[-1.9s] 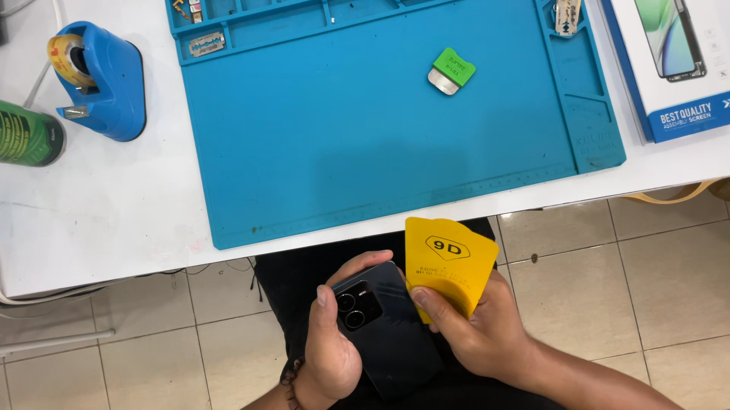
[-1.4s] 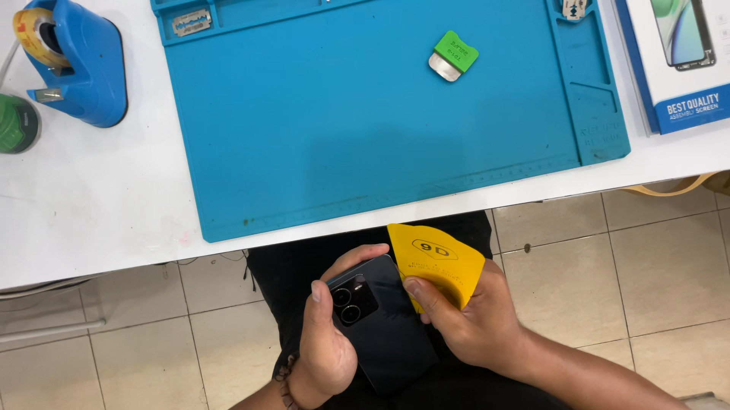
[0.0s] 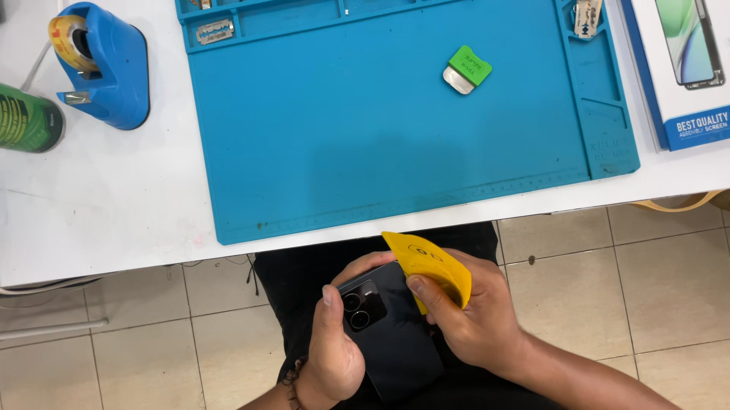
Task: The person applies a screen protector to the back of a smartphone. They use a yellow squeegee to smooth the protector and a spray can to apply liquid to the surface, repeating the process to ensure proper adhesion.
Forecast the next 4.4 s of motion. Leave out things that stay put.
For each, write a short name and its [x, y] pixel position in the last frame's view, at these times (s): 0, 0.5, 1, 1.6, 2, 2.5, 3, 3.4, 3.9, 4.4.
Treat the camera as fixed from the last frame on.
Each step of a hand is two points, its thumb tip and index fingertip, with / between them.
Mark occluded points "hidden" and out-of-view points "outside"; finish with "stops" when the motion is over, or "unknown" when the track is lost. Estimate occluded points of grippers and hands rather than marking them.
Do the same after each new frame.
black smartphone: [388, 330] [386, 333] [391, 330] [358, 323] [328, 309] [295, 286] [295, 274] [288, 250] [282, 243] [281, 240]
yellow 9D card: [431, 269] [436, 268] [441, 273] [438, 308] [425, 298] [420, 283] [422, 272] [414, 265] [411, 270] [412, 252]
left hand: [327, 292]/[393, 265] [325, 292]/[393, 266] [334, 290]/[400, 266] [280, 295]/[353, 254] [228, 304]/[297, 238] [169, 315]/[228, 221] [208, 304]/[223, 202] [188, 282]/[202, 174] [191, 274]/[190, 174] [181, 286]/[174, 192]
right hand: [415, 285]/[421, 302] [415, 293]/[417, 298] [423, 297]/[428, 305] [424, 341]/[411, 312] [414, 349]/[410, 331] [395, 336]/[392, 319] [394, 323]/[388, 319] [380, 317]/[378, 327] [369, 318]/[368, 330] [382, 278]/[369, 281]

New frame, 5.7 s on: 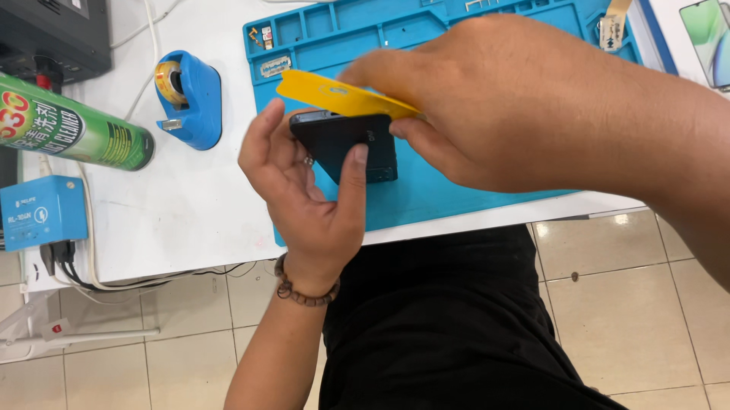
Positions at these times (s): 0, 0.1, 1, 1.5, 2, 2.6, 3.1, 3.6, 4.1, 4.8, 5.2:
black smartphone: [346, 146] [342, 143] [340, 143] [342, 145] [342, 141] [345, 142] [345, 143] [347, 140] [344, 141] [355, 148] [358, 157]
yellow 9D card: [348, 98] [344, 89] [383, 110] [390, 116] [391, 125] [406, 127] [418, 139] [416, 142] [413, 145] [415, 100] [435, 102]
left hand: [358, 160]/[280, 119] [345, 151]/[275, 110] [351, 154]/[323, 127] [352, 158]/[318, 124] [358, 159]/[328, 129] [362, 157]/[335, 128] [365, 158]/[340, 133] [369, 152]/[348, 131] [362, 155]/[340, 125] [357, 163]/[340, 94] [308, 161]/[369, 106]
right hand: [407, 132]/[386, 102] [407, 126]/[372, 61] [396, 128]/[409, 130] [401, 137]/[419, 139] [401, 136]/[403, 135] [400, 146]/[410, 147] [403, 156]/[411, 156] [413, 160]/[408, 162] [408, 161]/[415, 167] [412, 125]/[410, 121] [410, 133]/[410, 124]

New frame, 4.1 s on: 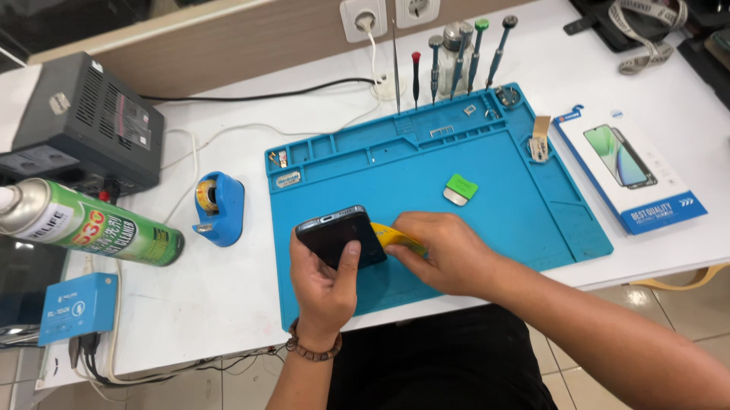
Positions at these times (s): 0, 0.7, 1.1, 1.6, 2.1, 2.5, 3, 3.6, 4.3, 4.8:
black smartphone: [340, 238] [347, 244] [349, 251] [346, 260] [352, 255] [350, 250] [351, 301] [340, 313] [299, 295] [289, 288]
yellow 9D card: [395, 238] [388, 210] [401, 212] [395, 229] [424, 239] [427, 244] [377, 246] [383, 271] [335, 284] [305, 241]
green spray can: [89, 225] [89, 225] [89, 225] [89, 225] [89, 225] [89, 225] [89, 225] [89, 225] [101, 224] [401, 132]
left hand: [354, 248]/[337, 227] [349, 255]/[336, 206] [312, 255]/[357, 214] [314, 280]/[376, 230] [324, 280]/[378, 225] [322, 278]/[375, 224] [291, 281]/[346, 249] [285, 294]/[326, 262] [245, 285]/[284, 248] [236, 286]/[276, 244]
right hand: [392, 251]/[397, 255] [388, 227]/[386, 224] [386, 232]/[385, 227] [395, 245]/[392, 241] [415, 249]/[408, 232] [415, 262]/[407, 231] [375, 267]/[373, 267] [380, 300]/[375, 279] [45, 259]/outside [387, 122]/[351, 90]

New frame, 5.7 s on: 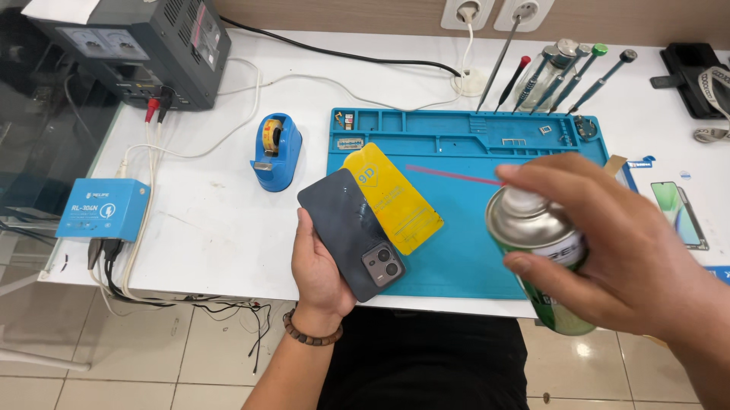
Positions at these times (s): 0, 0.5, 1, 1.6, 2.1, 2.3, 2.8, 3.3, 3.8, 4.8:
black smartphone: [351, 235] [363, 251] [366, 253] [355, 260] [445, 354] [453, 374] [451, 375] [442, 378] [443, 379] [454, 376]
yellow 9D card: [395, 199] [410, 241] [407, 251] [411, 263] [485, 327] [490, 350] [476, 360] [472, 371] [475, 374] [488, 364]
green spray can: [545, 256] [159, 94] [157, 140] [166, 189] stops
left hand: [300, 216]/[342, 188] [311, 217]/[345, 190] [328, 215]/[355, 199] [308, 237]/[344, 210] [394, 333]/[436, 304] [407, 350]/[440, 326] [404, 339]/[444, 318] [397, 341]/[437, 322] [395, 344]/[435, 325] [413, 336]/[456, 324]
right hand: [517, 263]/[513, 176] [62, 121]/outside [88, 167]/[84, 57] [281, 184]/[301, 71] [490, 375]/[481, 377] [494, 399]/[483, 395] [476, 395]/[477, 403] [469, 407]/outside outside [476, 390]/[471, 392]

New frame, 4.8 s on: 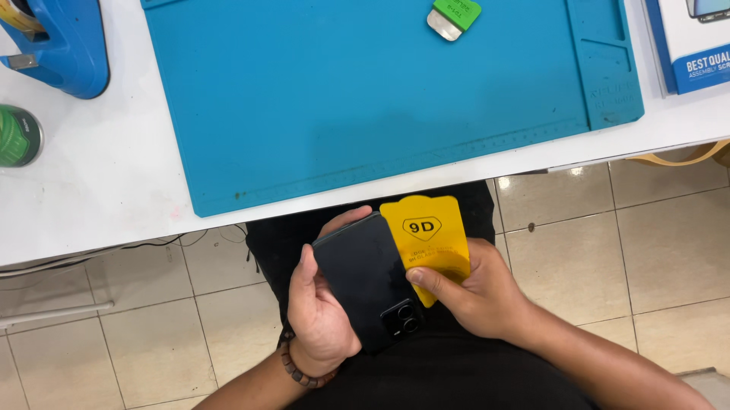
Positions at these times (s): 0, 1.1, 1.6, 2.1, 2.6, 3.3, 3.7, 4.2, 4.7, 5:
black smartphone: [368, 282] [381, 298] [379, 271] [341, 291] [356, 289] [368, 266] [366, 286] [371, 278] [359, 296] [344, 301]
yellow 9D card: [429, 246] [338, 256] [387, 175] [455, 281] [418, 250] [424, 223] [427, 242] [446, 231] [452, 236] [443, 227]
left hand: [308, 250]/[369, 218] [355, 280]/[424, 273] [302, 262]/[387, 238] [291, 253]/[316, 243] [317, 237]/[352, 238] [351, 226]/[365, 241] [354, 241]/[358, 261] [327, 241]/[385, 229] [286, 265]/[369, 233] [278, 273]/[358, 236]
right hand: [414, 279]/[412, 280] [371, 281]/[378, 264] [406, 228]/[394, 196] [425, 291]/[423, 285] [396, 271]/[397, 264] [400, 253]/[404, 244] [395, 259]/[400, 258] [411, 255]/[410, 243] [415, 253]/[417, 244] [400, 244]/[401, 242]

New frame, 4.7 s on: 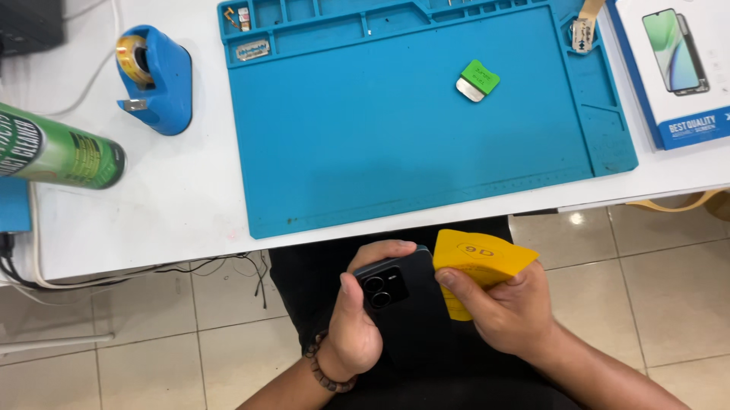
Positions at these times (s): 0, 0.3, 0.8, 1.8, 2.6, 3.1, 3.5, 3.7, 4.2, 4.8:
black smartphone: [405, 313] [392, 317] [377, 308] [394, 314] [407, 319] [415, 326] [414, 334] [418, 330] [418, 329] [421, 324]
yellow 9D card: [479, 266] [473, 257] [459, 257] [442, 256] [441, 260] [424, 268] [406, 278] [387, 281] [376, 280] [360, 285]
left hand: [343, 282]/[411, 259] [337, 289]/[401, 262] [327, 285]/[395, 262] [347, 276]/[417, 261] [360, 272]/[427, 257] [373, 275]/[448, 291] [369, 276]/[449, 268] [398, 286]/[457, 315] [383, 291]/[458, 310] [387, 285]/[455, 303]
right hand: [446, 281]/[447, 274] [434, 271]/[434, 271] [427, 269]/[426, 266] [420, 258]/[426, 261] [430, 259]/[425, 260] [414, 275]/[406, 261] [419, 255]/[405, 263] [415, 251]/[398, 267] [398, 268]/[395, 275] [386, 275]/[384, 276]

